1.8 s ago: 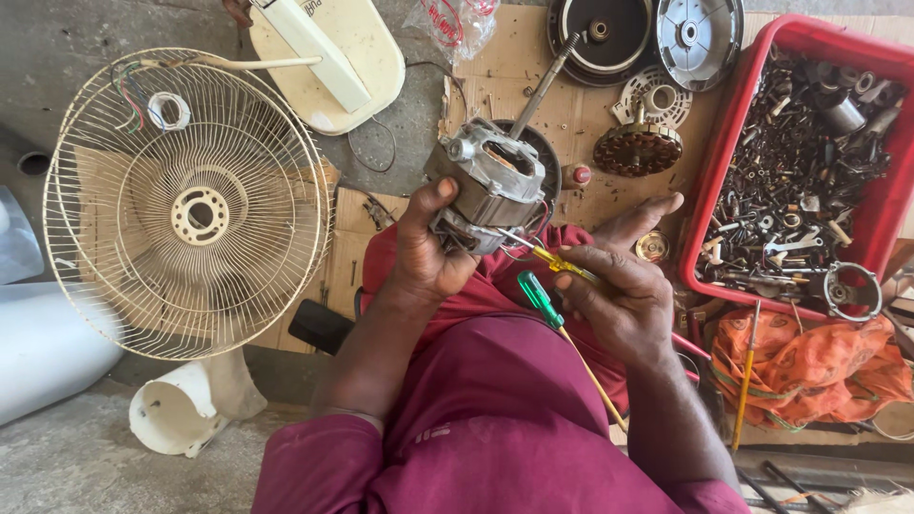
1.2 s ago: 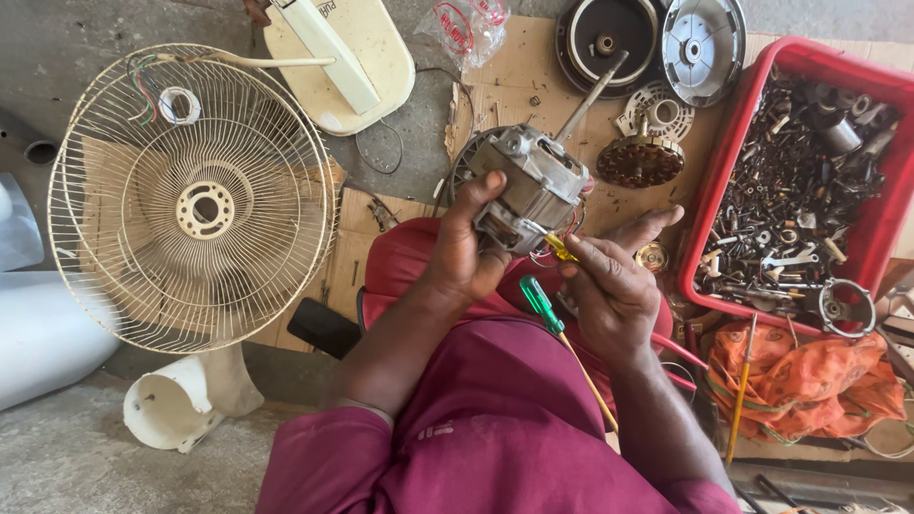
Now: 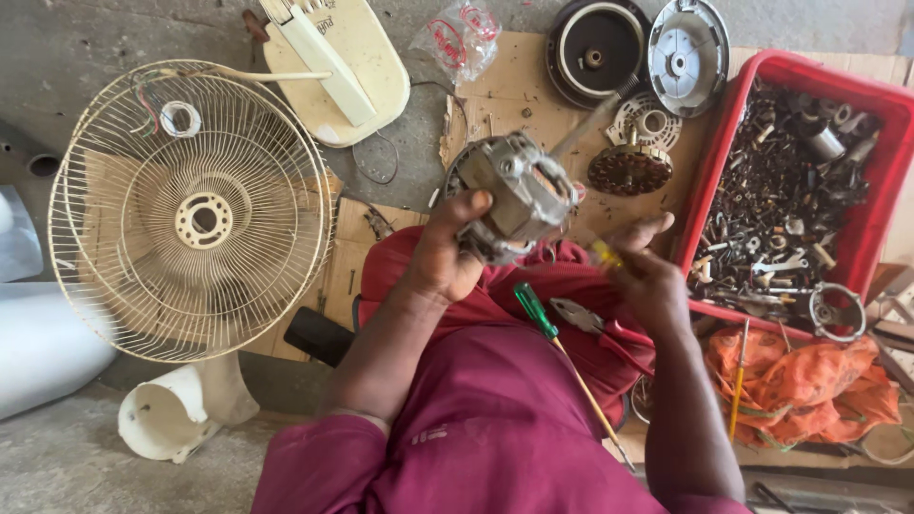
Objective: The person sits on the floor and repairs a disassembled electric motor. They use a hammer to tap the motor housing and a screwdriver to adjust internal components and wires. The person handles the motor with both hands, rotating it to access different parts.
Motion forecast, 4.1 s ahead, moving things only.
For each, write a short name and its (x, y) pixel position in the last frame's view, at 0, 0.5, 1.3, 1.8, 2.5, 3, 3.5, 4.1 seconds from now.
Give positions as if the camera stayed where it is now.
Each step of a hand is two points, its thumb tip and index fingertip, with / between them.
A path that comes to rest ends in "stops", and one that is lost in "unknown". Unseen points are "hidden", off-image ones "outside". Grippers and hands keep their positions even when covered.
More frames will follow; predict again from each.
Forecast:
metal electric fan motor with shaft: (514, 196) (535, 227) (540, 200) (523, 202) (549, 221) (547, 225) (549, 230) (504, 197)
small yellow-handled screwdriver: (606, 254) hidden hidden (590, 189) (590, 189) (590, 189) (590, 189) (569, 201)
left hand: (481, 195)/(513, 169) (487, 214)/(534, 210) (538, 293)/(507, 177) (538, 242)/(511, 169) (553, 267)/(534, 182) (565, 274)/(531, 213) (559, 278)/(544, 218) (521, 236)/(518, 193)
right hand: (619, 258)/(628, 236) (551, 286)/(544, 162) (558, 175)/(554, 178) (564, 186)/(548, 200) (584, 238)/(557, 180) (577, 228)/(554, 196) (566, 266)/(554, 201) (563, 218)/(588, 220)

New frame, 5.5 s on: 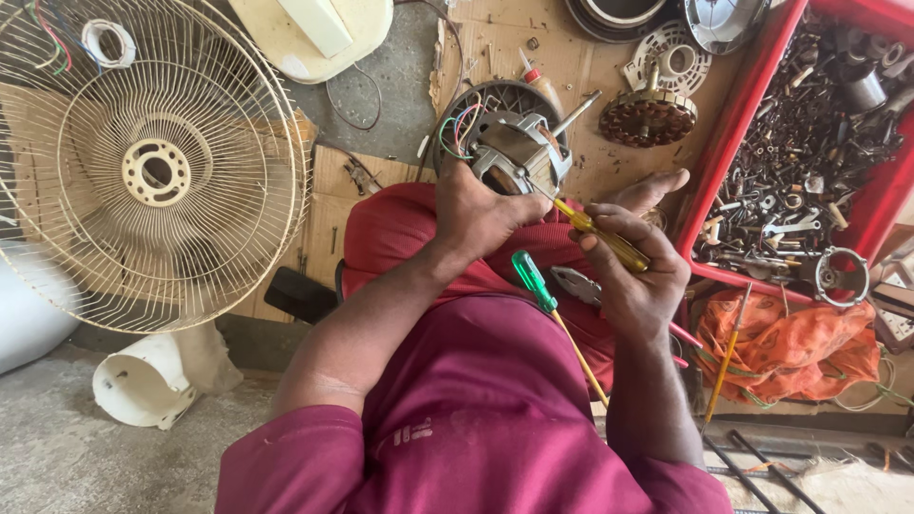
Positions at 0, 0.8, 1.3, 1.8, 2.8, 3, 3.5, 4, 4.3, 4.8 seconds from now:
metal electric fan motor with shaft: (517, 154) (513, 159) (510, 160) (509, 159) (504, 140) (508, 136) (520, 132) (529, 130) stops
small yellow-handled screwdriver: (583, 223) (576, 211) (560, 220) (556, 212) (567, 206) (568, 209) (543, 188) (555, 186) stops
left hand: (543, 196)/(509, 132) (540, 211)/(510, 165) (533, 207)/(499, 152) (532, 210)/(499, 149) (521, 147)/(513, 122) (519, 138)/(510, 121) (537, 152)/(518, 129) (554, 166)/(532, 134) (556, 177)/(540, 142) (560, 173)/(540, 141)
right hand: (590, 240)/(601, 224) (582, 227)/(588, 206) (569, 242)/(571, 214) (572, 230)/(565, 208) (571, 221)/(573, 201) (573, 220)/(573, 201) (554, 206)/(553, 187) (556, 205)/(561, 182) (560, 204)/(560, 180) (555, 210)/(560, 188)

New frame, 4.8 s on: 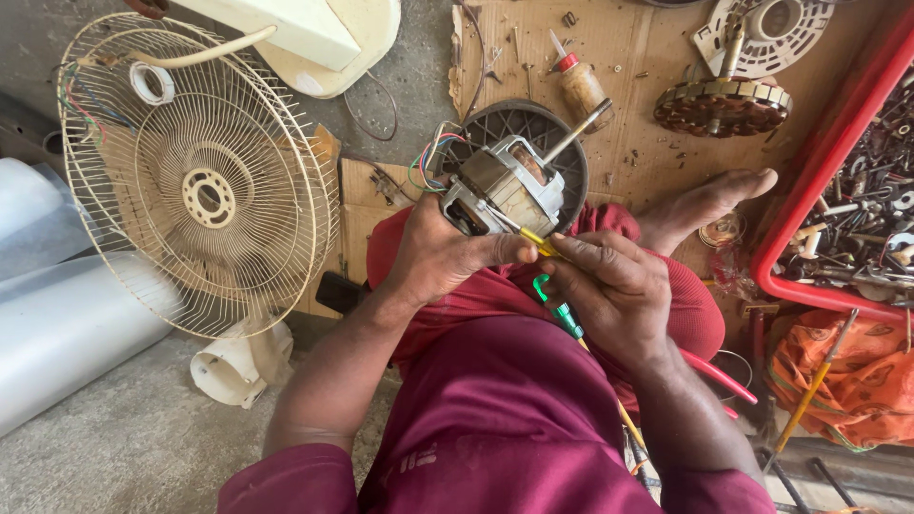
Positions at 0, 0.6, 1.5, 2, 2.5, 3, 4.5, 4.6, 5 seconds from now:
metal electric fan motor with shaft: (503, 188) (502, 189) (496, 200) (496, 201) (461, 192) (465, 196) (490, 175) (489, 174) (480, 165)
small yellow-handled screwdriver: (541, 244) (536, 238) (543, 235) (515, 236) (488, 229) (491, 234) (515, 209) (515, 207) (509, 187)
left hand: (530, 251)/(523, 196) (526, 257)/(519, 193) (510, 253)/(512, 209) (496, 263)/(505, 218) (476, 242)/(470, 198) (487, 242)/(436, 176) (522, 239)/(465, 163) (518, 234)/(462, 163) (508, 216)/(453, 150)
right hand: (551, 267)/(556, 242) (554, 261)/(550, 235) (549, 254)/(546, 223) (533, 262)/(530, 230) (498, 252)/(492, 215) (479, 257)/(485, 220) (524, 238)/(523, 199) (524, 234)/(523, 196) (519, 211)/(516, 177)

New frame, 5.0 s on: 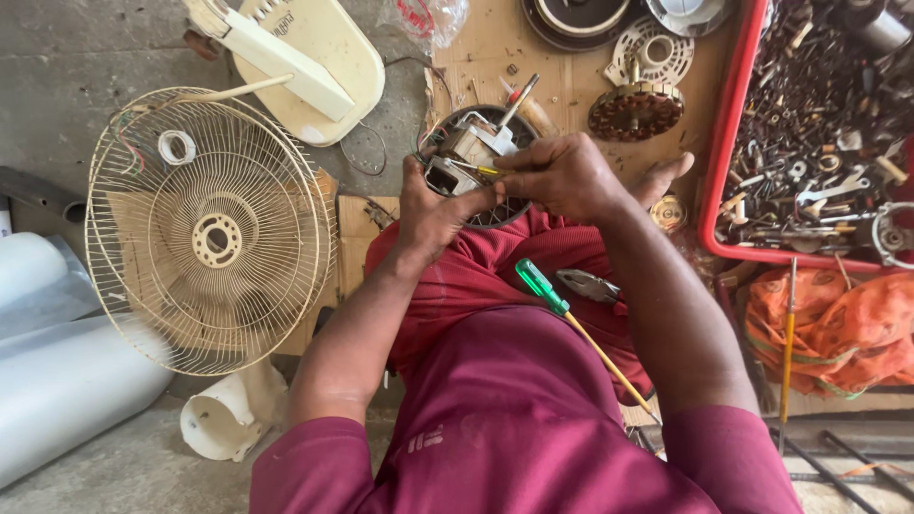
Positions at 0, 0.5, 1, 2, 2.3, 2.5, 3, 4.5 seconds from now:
metal electric fan motor with shaft: (470, 154) (471, 160) (474, 160) (475, 191) (464, 186) (467, 178) (483, 171) (502, 180)
small yellow-handled screwdriver: (494, 171) (495, 177) (602, 139) (573, 242) (588, 241) (557, 245) (536, 215) (539, 221)
left hand: (496, 189)/(446, 150) (510, 208)/(473, 164) (495, 187)/(478, 156) (409, 188)/(475, 165) (392, 182)/(495, 171) (399, 174)/(491, 158) (422, 162)/(495, 160) (443, 170)/(506, 172)
right hand: (504, 189)/(499, 165) (506, 188)/(501, 167) (591, 166)/(588, 160) (579, 261)/(579, 236) (597, 259)/(597, 234) (571, 262)/(570, 238) (543, 230)/(544, 207) (561, 230)/(554, 213)

